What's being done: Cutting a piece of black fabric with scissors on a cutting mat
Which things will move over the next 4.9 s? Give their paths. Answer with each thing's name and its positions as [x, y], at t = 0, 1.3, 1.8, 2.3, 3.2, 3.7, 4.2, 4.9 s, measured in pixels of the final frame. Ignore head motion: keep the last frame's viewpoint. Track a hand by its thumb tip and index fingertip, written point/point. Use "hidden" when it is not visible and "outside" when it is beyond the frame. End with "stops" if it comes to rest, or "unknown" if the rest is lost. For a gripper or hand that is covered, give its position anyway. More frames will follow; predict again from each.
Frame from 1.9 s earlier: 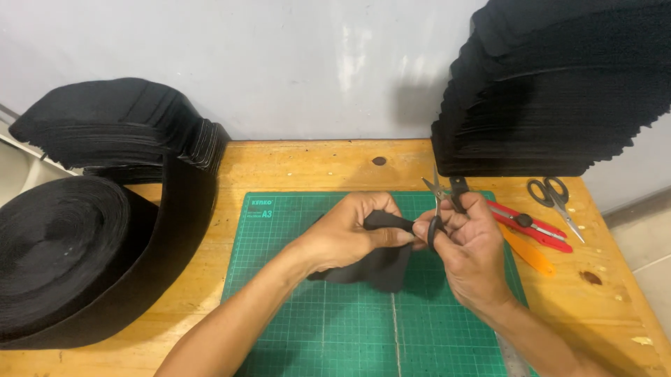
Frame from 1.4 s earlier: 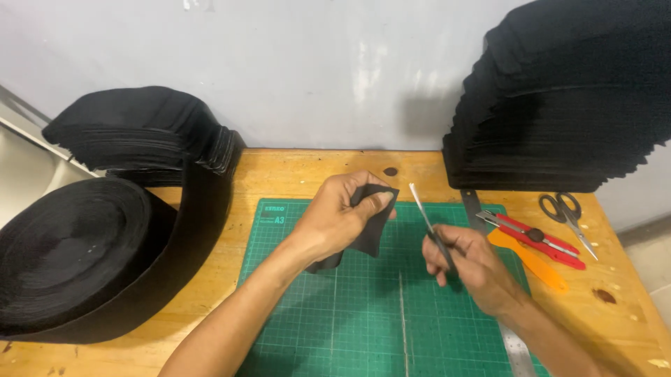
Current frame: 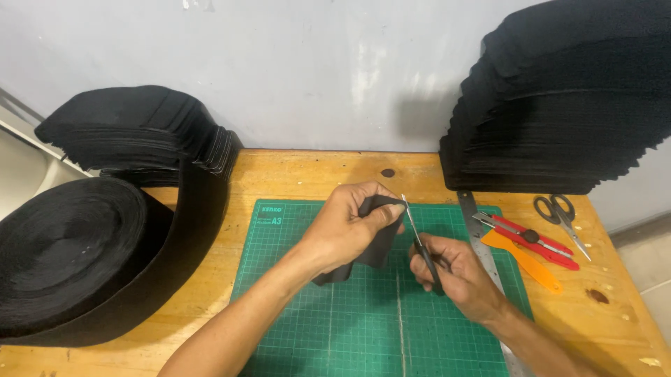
small black fabric piece: [375, 243] [387, 254] [382, 251] [371, 249] [362, 248] [357, 247] [353, 248] [358, 239]
black-handled scissors: [419, 244] [423, 243] [422, 244] [420, 243] [418, 245] [417, 246] [417, 248] [433, 235]
left hand: [400, 207]/[397, 217] [410, 211]/[411, 218] [408, 211]/[412, 215] [402, 211]/[405, 217] [399, 216]/[401, 220] [392, 218]/[393, 225] [384, 221]/[390, 226] [388, 212]/[393, 209]
right hand: [410, 263]/[418, 272] [415, 262]/[414, 276] [413, 263]/[410, 272] [413, 264]/[414, 273] [413, 268]/[417, 276] [415, 267]/[424, 281] [408, 267]/[430, 283] [429, 247]/[421, 263]

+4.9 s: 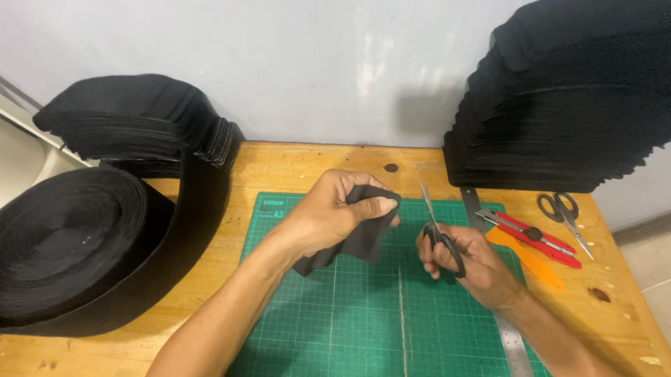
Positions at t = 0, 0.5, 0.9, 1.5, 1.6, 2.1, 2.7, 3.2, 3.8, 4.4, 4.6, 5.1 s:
small black fabric piece: [363, 235] [371, 232] [359, 237] [353, 234] [354, 235] [350, 238] [363, 247] [377, 256] [369, 216] [368, 231] stops
black-handled scissors: [437, 232] [439, 230] [428, 239] [423, 240] [423, 239] [423, 242] [444, 218] [456, 210] [483, 199] [434, 233] [428, 233] [425, 234]
left hand: [393, 208]/[398, 205] [398, 197]/[397, 200] [397, 204]/[396, 212] [395, 206]/[392, 213] [395, 207]/[393, 214] [393, 210]/[390, 217] [389, 224]/[392, 208] [400, 234]/[399, 223] [385, 177]/[379, 171] [401, 194]/[401, 201] stops
right hand: [434, 244]/[425, 260] [435, 249]/[432, 262] [425, 262]/[432, 274] [421, 263]/[428, 275] [424, 260]/[429, 275] [424, 264]/[430, 277] [431, 244]/[422, 245] [429, 233]/[440, 222] [482, 216]/[455, 228] [433, 255]/[430, 265] [426, 256]/[433, 272] [420, 256]/[425, 266]

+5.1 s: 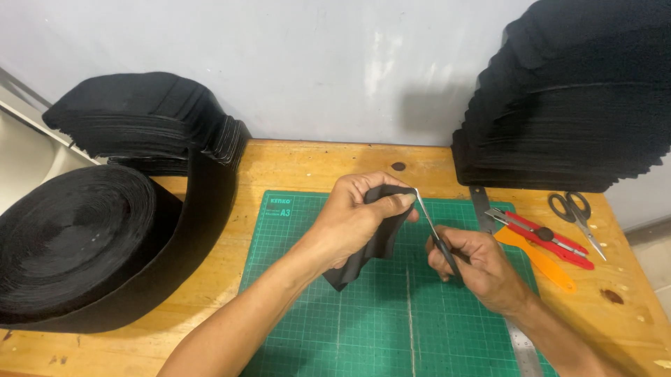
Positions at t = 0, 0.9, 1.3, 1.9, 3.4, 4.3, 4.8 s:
small black fabric piece: [379, 237] [377, 240] [378, 240] [379, 241] [377, 239] [364, 244] [361, 242]
left hand: [412, 197]/[413, 200] [413, 197]/[413, 203] [413, 199]/[414, 205] [413, 198]/[415, 206] [414, 199]/[414, 218] [402, 217]/[412, 220] [399, 218]/[408, 222]

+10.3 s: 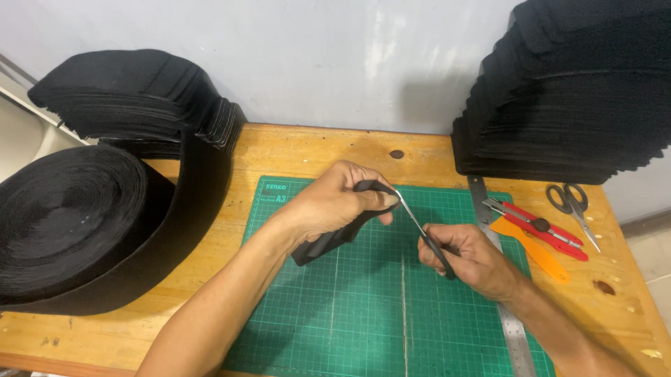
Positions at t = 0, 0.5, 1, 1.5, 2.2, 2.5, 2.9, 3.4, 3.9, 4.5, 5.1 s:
small black fabric piece: [348, 227] [351, 230] [351, 230] [350, 230] [349, 231] [348, 230] [347, 230] [346, 227] [365, 223] stops
black-handled scissors: [424, 234] [428, 234] [425, 234] [426, 235] [424, 235] [424, 235] [425, 236] [430, 227] [440, 215] [433, 227] [432, 229]
left hand: [392, 199]/[399, 204] [394, 208]/[401, 214] [397, 205]/[403, 210] [396, 207]/[401, 213] [394, 204]/[399, 211] [393, 206]/[399, 211] [393, 207]/[400, 211] [388, 201]/[395, 207] [402, 195]/[409, 193] [413, 198]/[417, 196] [408, 196]/[414, 195]
right hand: [415, 252]/[435, 270] [421, 252]/[429, 267] [416, 254]/[429, 271] [412, 257]/[430, 274] [413, 256]/[434, 275] [413, 255]/[437, 273] [416, 256]/[436, 275] [424, 250]/[447, 264] [431, 233]/[442, 253] [423, 242]/[437, 263] [422, 245]/[435, 265]

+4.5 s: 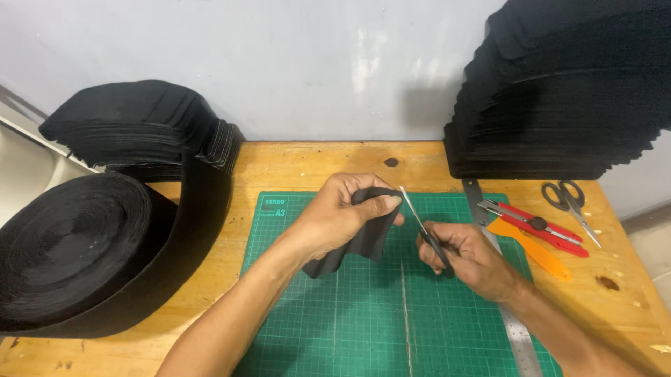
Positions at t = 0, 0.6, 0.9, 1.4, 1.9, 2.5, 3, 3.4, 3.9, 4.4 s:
small black fabric piece: [364, 235] [362, 236] [362, 235] [362, 235] [361, 235] [377, 252] [399, 273] [389, 258] [381, 242] [382, 244]
black-handled scissors: [426, 232] [424, 234] [424, 235] [423, 236] [423, 235] [468, 197] [453, 205] [511, 173] [426, 228] [421, 233]
left hand: [401, 205]/[405, 203] [397, 204]/[403, 202] [396, 203]/[403, 203] [396, 204]/[401, 204] [393, 202]/[403, 200] [404, 222]/[412, 211] [422, 249]/[418, 230] [414, 223]/[409, 222] [401, 191]/[401, 199] [404, 196]/[403, 204]
right hand: [416, 248]/[432, 268] [416, 251]/[430, 270] [417, 252]/[431, 274] [415, 250]/[426, 271] [414, 248]/[426, 270] [455, 211]/[438, 215] [427, 235]/[452, 200] [480, 198]/[510, 179] [417, 249]/[416, 258] [412, 247]/[424, 269]

